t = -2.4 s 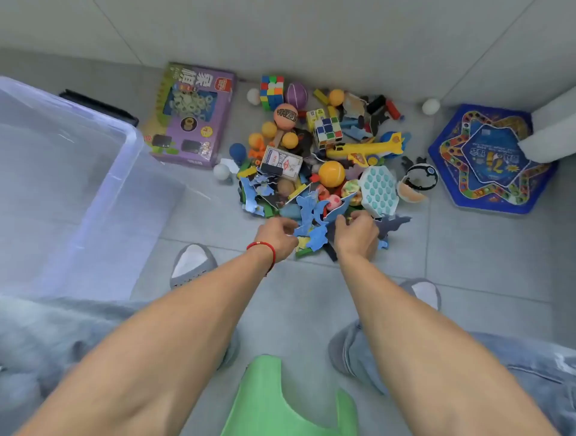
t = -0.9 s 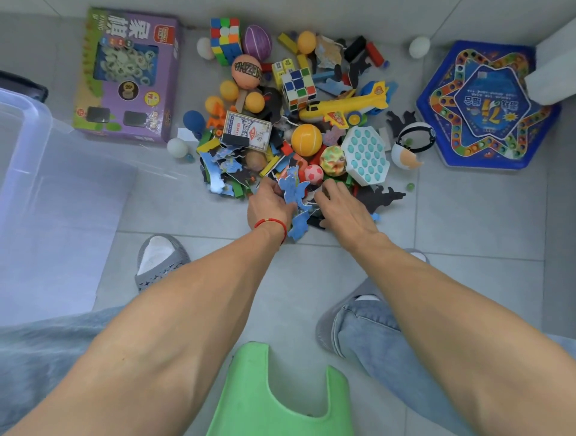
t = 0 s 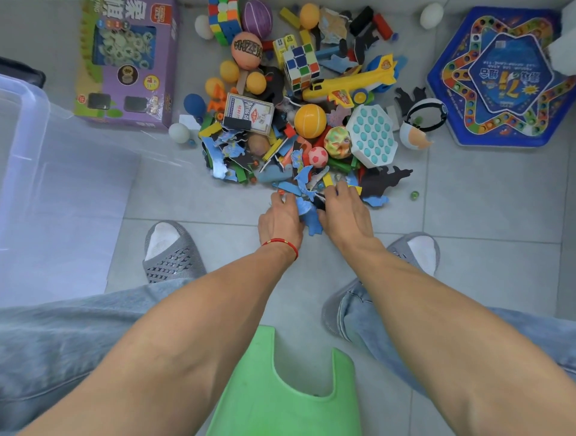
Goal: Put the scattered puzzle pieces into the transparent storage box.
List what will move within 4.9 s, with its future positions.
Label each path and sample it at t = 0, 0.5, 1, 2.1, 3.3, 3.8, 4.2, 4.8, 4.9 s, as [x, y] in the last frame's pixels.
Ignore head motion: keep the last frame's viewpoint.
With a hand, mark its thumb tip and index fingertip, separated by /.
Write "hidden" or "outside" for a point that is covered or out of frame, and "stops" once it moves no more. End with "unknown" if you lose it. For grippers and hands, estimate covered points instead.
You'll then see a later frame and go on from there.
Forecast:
bunch of blue sea-animal puzzle pieces: [308, 203] [310, 215] [318, 213] hidden [70, 195] stops
green cylinder block: hidden hidden [238, 237] hidden [65, 256] stops
large black shark-shaped puzzle piece: [383, 180] [383, 180] [383, 180] [383, 180] [381, 187] [297, 188] [292, 188] [282, 213] [279, 211]
small black animal puzzle piece: hidden hidden hidden hidden hidden [321, 240] [322, 240] [344, 220] [345, 219]
left hand: [300, 219]/[287, 198] [266, 218]/[260, 221] [244, 223]/[251, 223] [14, 128]/[48, 129] [340, 203]/[338, 203] [322, 217]/[322, 217] [313, 214]/[317, 214] [294, 238]/[298, 227] [283, 237]/[293, 229]
right hand: [328, 212]/[333, 198] [305, 224]/[316, 207] [295, 224]/[309, 227] [83, 135]/[84, 146] [378, 200]/[383, 198] [307, 253]/[316, 233] [311, 252]/[322, 233] [370, 236]/[361, 217] [367, 237]/[364, 215]

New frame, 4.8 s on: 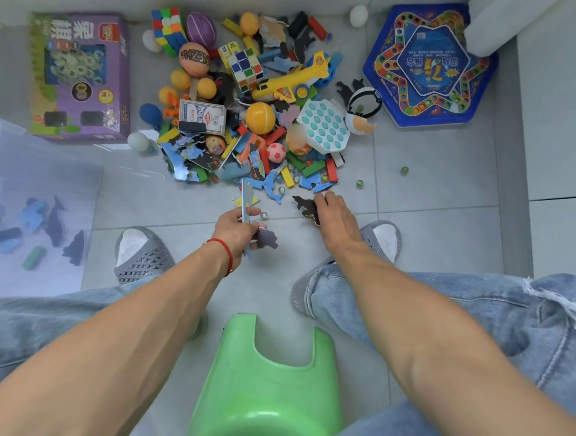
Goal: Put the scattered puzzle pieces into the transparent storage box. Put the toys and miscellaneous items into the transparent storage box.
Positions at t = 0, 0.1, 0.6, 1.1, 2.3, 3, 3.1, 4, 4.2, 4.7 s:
teal octagonal pop-it toy: [323, 126] [323, 126] [323, 126] [323, 126] [323, 126] [323, 126] [323, 126] [326, 115] [336, 112] [158, 95]
large black shark-shaped puzzle piece: [245, 207] [242, 205] [258, 200] [280, 203] outside outside stops
yellow rectangular block: [309, 214] hidden hidden hidden outside stops
small black animal puzzle piece: [305, 207] [306, 206] [320, 194] [406, 143] hidden hidden hidden hidden hidden hidden
left hand: [257, 227]/[260, 217] [247, 228]/[256, 219] [268, 224]/[257, 219] [278, 212]/[278, 214] outside outside outside/[28, 132] [236, 159]/[242, 159] [239, 151]/[245, 152] [41, 111]/[51, 107]
right hand: [330, 219]/[320, 202] [328, 220]/[323, 200] [321, 208]/[326, 194] [405, 158]/[416, 152] outside [88, 110]/[96, 122] [194, 115]/[197, 122] [338, 149]/[339, 113] [346, 148]/[341, 116] [104, 104]/[97, 104]

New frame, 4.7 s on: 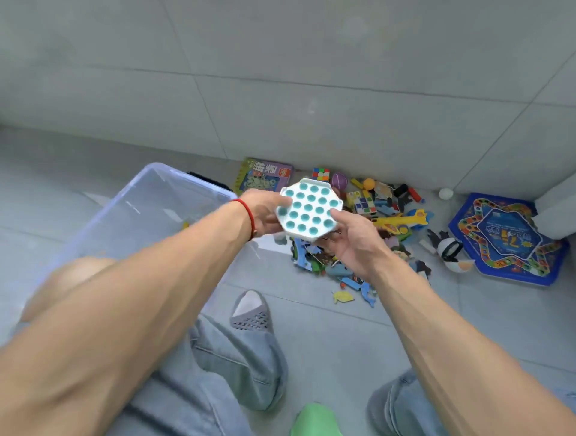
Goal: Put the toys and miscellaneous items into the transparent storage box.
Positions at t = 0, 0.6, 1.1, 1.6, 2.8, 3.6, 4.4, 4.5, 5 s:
teal octagonal pop-it toy: [309, 209] [205, 257] stops
small pink soccer ball: [376, 266] [376, 266] [376, 266] [376, 266] [376, 266] [376, 266] [373, 281] [371, 281] [364, 279]
blue dolphin puzzle piece: [367, 293] [367, 293] [367, 293] [367, 293] [387, 303] hidden hidden hidden hidden
left hand: [290, 207]/[288, 205] [140, 222]/[122, 236] [320, 238]/[322, 237] [344, 302]/[341, 285] [337, 300]/[341, 292] [337, 277]/[340, 261] [331, 269]/[338, 255] [333, 268]/[339, 255] [332, 265]/[329, 255]
right hand: [330, 211]/[319, 210] [238, 222]/[230, 221] [377, 269]/[368, 269] [387, 309]/[390, 298] [386, 297]/[389, 297] [379, 274]/[382, 266] [364, 275]/[373, 273] [358, 272]/[377, 269] [364, 276]/[375, 270]

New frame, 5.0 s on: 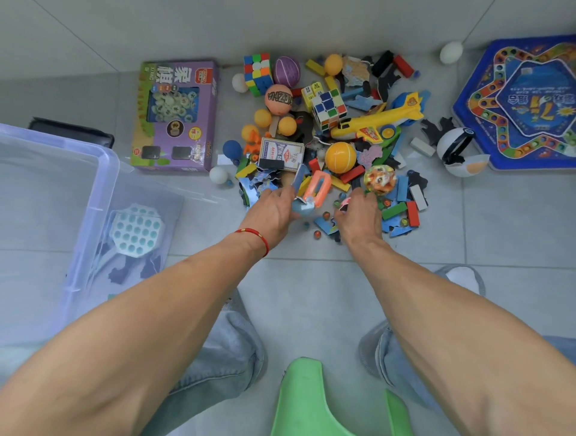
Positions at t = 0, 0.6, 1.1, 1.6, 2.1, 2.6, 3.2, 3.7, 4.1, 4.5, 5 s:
small pink soccer ball: [345, 205] [238, 138] [82, 236] stops
orange and blue toy knife: [312, 195] [188, 151] [88, 266] stops
blue dolphin puzzle piece: hidden [249, 163] [26, 203] [40, 247] [52, 284] hidden hidden hidden hidden hidden hidden
blue rectangular block: [324, 226] [324, 226] [324, 226] [324, 226] [324, 226] [324, 226] [324, 226] [336, 228] [335, 225] [316, 283] hidden
left hand: [294, 209]/[289, 195] [124, 186]/[109, 168] outside [33, 170]/[60, 174] [294, 248]/[298, 230] [318, 234]/[313, 215] [312, 228]/[307, 223] [326, 223]/[327, 214] [325, 222]/[323, 211] [318, 292]/[314, 292] [333, 280]/[328, 287]
right hand: [340, 209]/[354, 198] [216, 120]/[189, 132] outside [79, 167]/[81, 194] [363, 236]/[366, 222] [333, 238]/[339, 211] [369, 231]/[363, 215] [360, 232]/[350, 213] [356, 208]/[361, 202] [376, 267]/[377, 263] [406, 286]/[411, 273]

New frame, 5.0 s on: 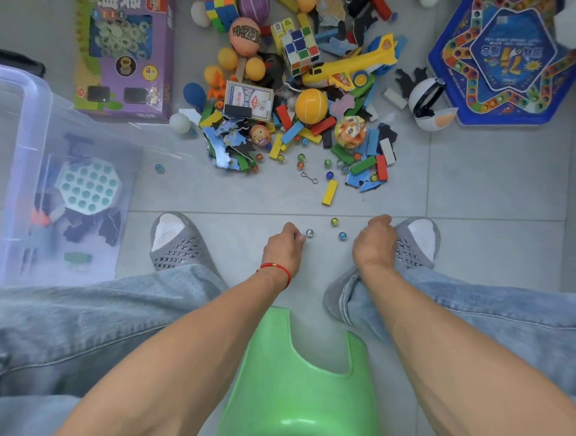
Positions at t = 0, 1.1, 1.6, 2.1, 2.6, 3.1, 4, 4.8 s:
red rectangular block: hidden hidden hidden [282, 168] [32, 157] [109, 182] stops
stack of light blue puzzle pieces: [218, 148] [218, 148] [218, 148] hidden hidden hidden [215, 146] [251, 119]
left hand: [301, 233]/[296, 240] [314, 228]/[316, 237] [345, 217]/[333, 211] [195, 187]/[190, 197] outside outside [130, 180]/[149, 167] [189, 154]/[196, 147]
right hand: [371, 238]/[376, 226] [350, 251]/[344, 242] [367, 233]/[369, 229] [239, 159]/[228, 167] outside outside [244, 153]/[227, 125] [258, 123]/[256, 108]

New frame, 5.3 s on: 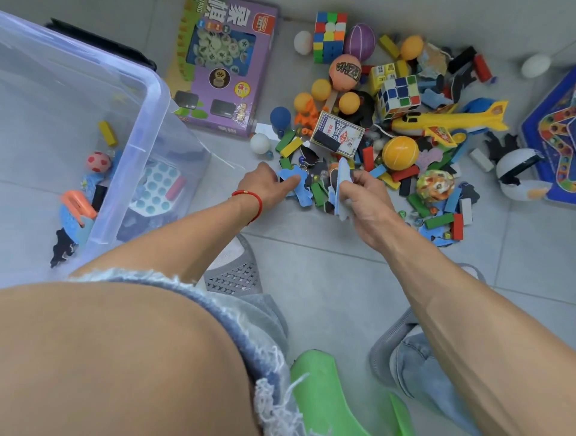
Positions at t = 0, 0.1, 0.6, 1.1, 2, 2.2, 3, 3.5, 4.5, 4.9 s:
stack of light blue puzzle pieces: [342, 188] [348, 193] [322, 194] [329, 179] hidden hidden hidden hidden hidden hidden
blue animal puzzle piece: [297, 184] [296, 184] [284, 189] [264, 214] hidden hidden hidden hidden hidden hidden
yellow rectangular block: [399, 242] [399, 242] [399, 242] [399, 242] [399, 242] [399, 242] [399, 242] [399, 242] [423, 226] hidden
left hand: [298, 174]/[274, 180] [304, 171]/[274, 178] [286, 172]/[273, 180] [261, 194]/[264, 201] outside [64, 83]/[159, 95] [328, 231]/[331, 209] [324, 222]/[330, 219] [362, 205]/[363, 191] [365, 204]/[357, 211]
right hand: [340, 192]/[335, 179] [351, 197]/[340, 185] [312, 198]/[339, 174] [315, 185]/[330, 179] [168, 85]/[172, 116] [377, 154]/[371, 163] [402, 317]/[386, 303] [397, 284]/[391, 288] [419, 221]/[427, 223] [418, 227]/[419, 238]

